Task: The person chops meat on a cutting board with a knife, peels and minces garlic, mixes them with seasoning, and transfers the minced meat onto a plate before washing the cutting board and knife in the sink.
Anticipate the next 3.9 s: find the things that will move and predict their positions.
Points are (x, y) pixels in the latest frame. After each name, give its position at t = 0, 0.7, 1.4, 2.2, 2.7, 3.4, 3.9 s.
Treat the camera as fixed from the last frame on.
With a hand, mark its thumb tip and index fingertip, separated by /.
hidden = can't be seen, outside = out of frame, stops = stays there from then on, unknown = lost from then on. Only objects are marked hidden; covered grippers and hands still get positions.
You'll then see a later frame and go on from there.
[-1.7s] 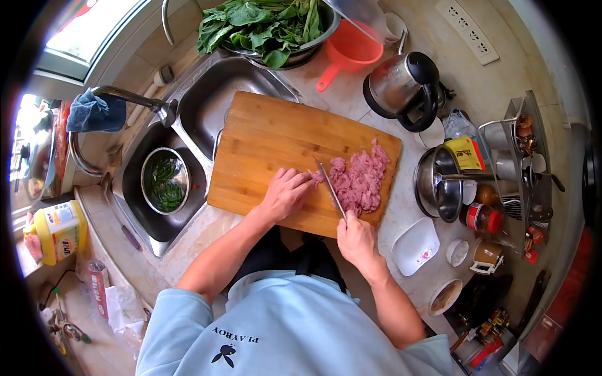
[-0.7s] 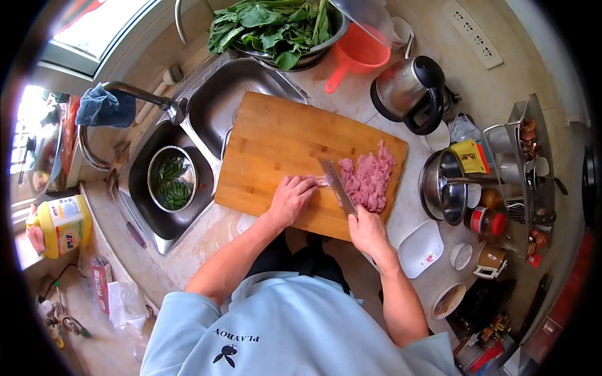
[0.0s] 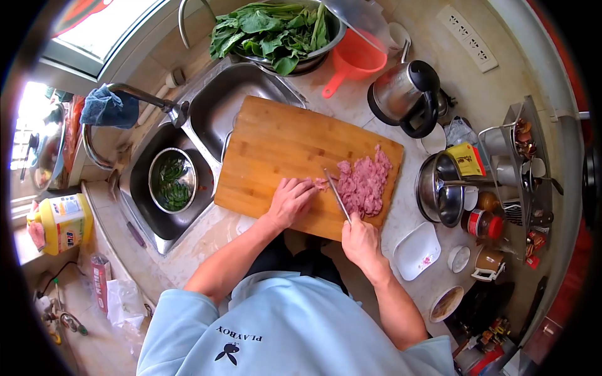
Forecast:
cleaver with dark handle: (339, 198) (330, 197) (332, 201) (326, 203) (345, 188) (327, 192) (319, 196)
right hand: (348, 223)/(351, 225) (347, 216)/(351, 218) (341, 226)/(345, 227) (338, 229)/(343, 229) (347, 214)/(350, 217) (341, 215)/(344, 216) (332, 220)/(335, 221)

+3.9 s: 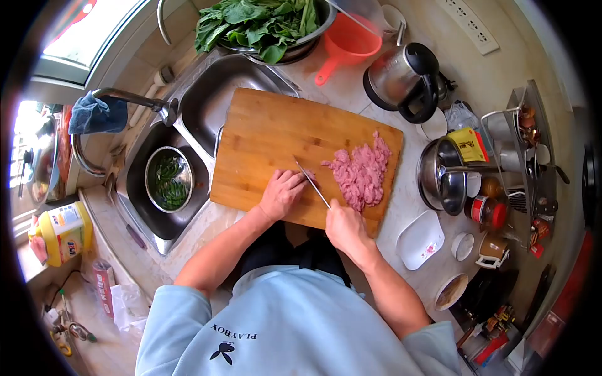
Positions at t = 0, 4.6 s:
right hand: (331, 212)/(334, 213) (228, 148)/(237, 141)

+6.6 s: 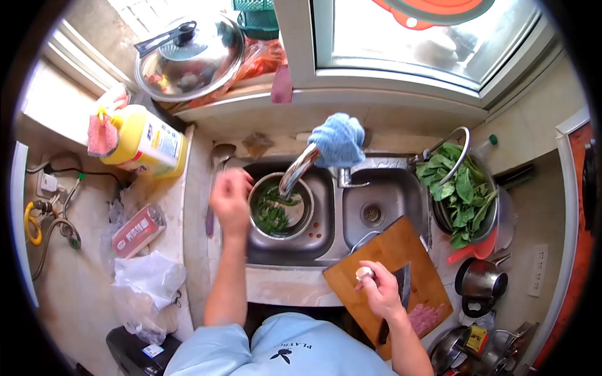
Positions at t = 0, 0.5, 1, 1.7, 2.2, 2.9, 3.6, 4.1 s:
cleaver with dark handle: (400, 291) (400, 291) (400, 291) (400, 291) (400, 291) (400, 291) (420, 341) (415, 336)
garlic clove: (363, 274) (318, 247) (310, 234) hidden hidden hidden hidden (384, 291)
left hand: (237, 172)/(243, 178) (315, 247)/(317, 235) (302, 233)/(312, 225) (286, 187)/(294, 186) (290, 172)/(298, 174) (290, 226)/(288, 230) (381, 296)/(381, 289) (344, 250)/(352, 250)
right hand: (365, 274)/(360, 265) (318, 249)/(317, 239) (336, 230)/(328, 230) (345, 205)/(354, 189) (357, 193)/(365, 193) (405, 291)/(411, 289) (391, 340)/(384, 340) (382, 341)/(373, 339)

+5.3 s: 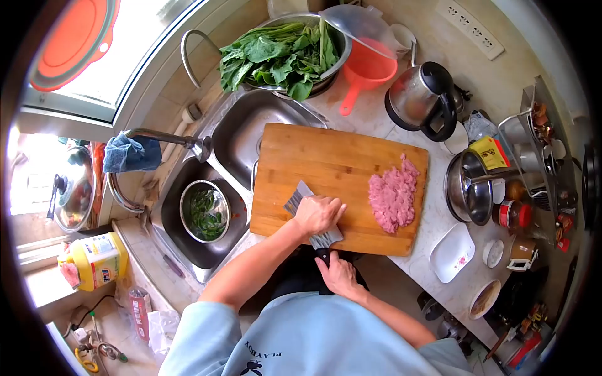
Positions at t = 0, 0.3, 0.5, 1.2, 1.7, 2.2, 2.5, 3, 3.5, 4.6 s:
cleaver with dark handle: (316, 224) (314, 221) (319, 223) (320, 216) (349, 227) (352, 222) (347, 222) (358, 199) (353, 195) (353, 191)
garlic clove: hidden hidden hidden hidden (307, 181) (305, 182) (305, 182) (305, 182) (309, 193) (324, 232)
garlic clove: hidden hidden hidden hidden hidden (301, 204) (282, 199) (271, 178) (281, 173) (281, 173)
left hand: (342, 206)/(331, 210) (339, 212)/(327, 213) (325, 191)/(317, 201) (338, 200)/(327, 205) (314, 191)/(306, 190) (299, 201)/(298, 200) (274, 192)/(276, 193) (276, 184)/(273, 175) (310, 197)/(306, 191) (324, 240)/(323, 223)
right hand: (317, 260)/(332, 259) (312, 258)/(324, 259) (314, 257)/(327, 258) (311, 256)/(322, 260) (366, 254)/(355, 273) (359, 261)/(356, 273) (346, 263)/(351, 269) (352, 247)/(362, 238) (346, 238)/(356, 224) (332, 237)/(333, 234)

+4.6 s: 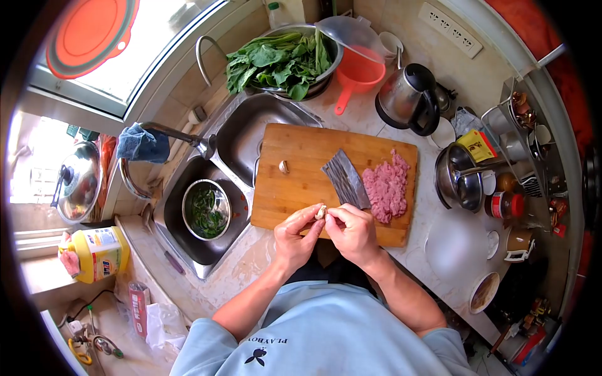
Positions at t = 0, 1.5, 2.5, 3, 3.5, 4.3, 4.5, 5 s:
garlic clove: (321, 212) (314, 210) (295, 198) (276, 200) (263, 218) (197, 158) (203, 157) hidden
garlic peel: hidden (324, 212) (304, 211) (303, 199) (272, 212) (240, 208) (245, 212) (246, 211)
left hand: (321, 221)/(319, 204) (309, 215)/(313, 204) (287, 200)/(289, 191) (274, 202)/(275, 195) (268, 218)/(269, 216) (194, 157)/(196, 154) (200, 157)/(202, 155) (169, 190)/(173, 193)
right hand: (328, 215)/(329, 213) (330, 209)/(328, 212) (302, 210)/(299, 196) (291, 199)/(293, 201) (263, 217)/(270, 215) (238, 200)/(235, 208) (238, 200)/(239, 209) (251, 201)/(247, 209)

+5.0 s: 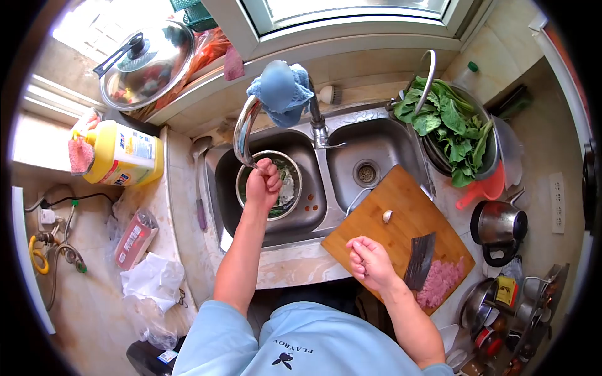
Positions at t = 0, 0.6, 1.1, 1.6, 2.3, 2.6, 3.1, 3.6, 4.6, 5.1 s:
cleaver with dark handle: (420, 263) (420, 263) (420, 263) (420, 263) (438, 295) (428, 293) (416, 290) (412, 289) (408, 291) (415, 291)
garlic clove: hidden hidden (276, 157) (338, 211) (414, 277) stops
garlic peel: (350, 251) (339, 240) hidden hidden hidden hidden hidden hidden hidden hidden
left hand: (263, 157)/(267, 165) (341, 153)/(331, 144) (286, 153)/(289, 145) (340, 144)/(330, 141) (410, 283)/(415, 275) (403, 283)/(415, 280) (403, 283)/(411, 279) stops
right hand: (357, 241)/(348, 246) (348, 229)/(336, 226) (340, 232)/(341, 230) (382, 290)/(393, 280) (418, 320)/(434, 308) (422, 307)/(426, 302) (410, 315)/(414, 314) stops

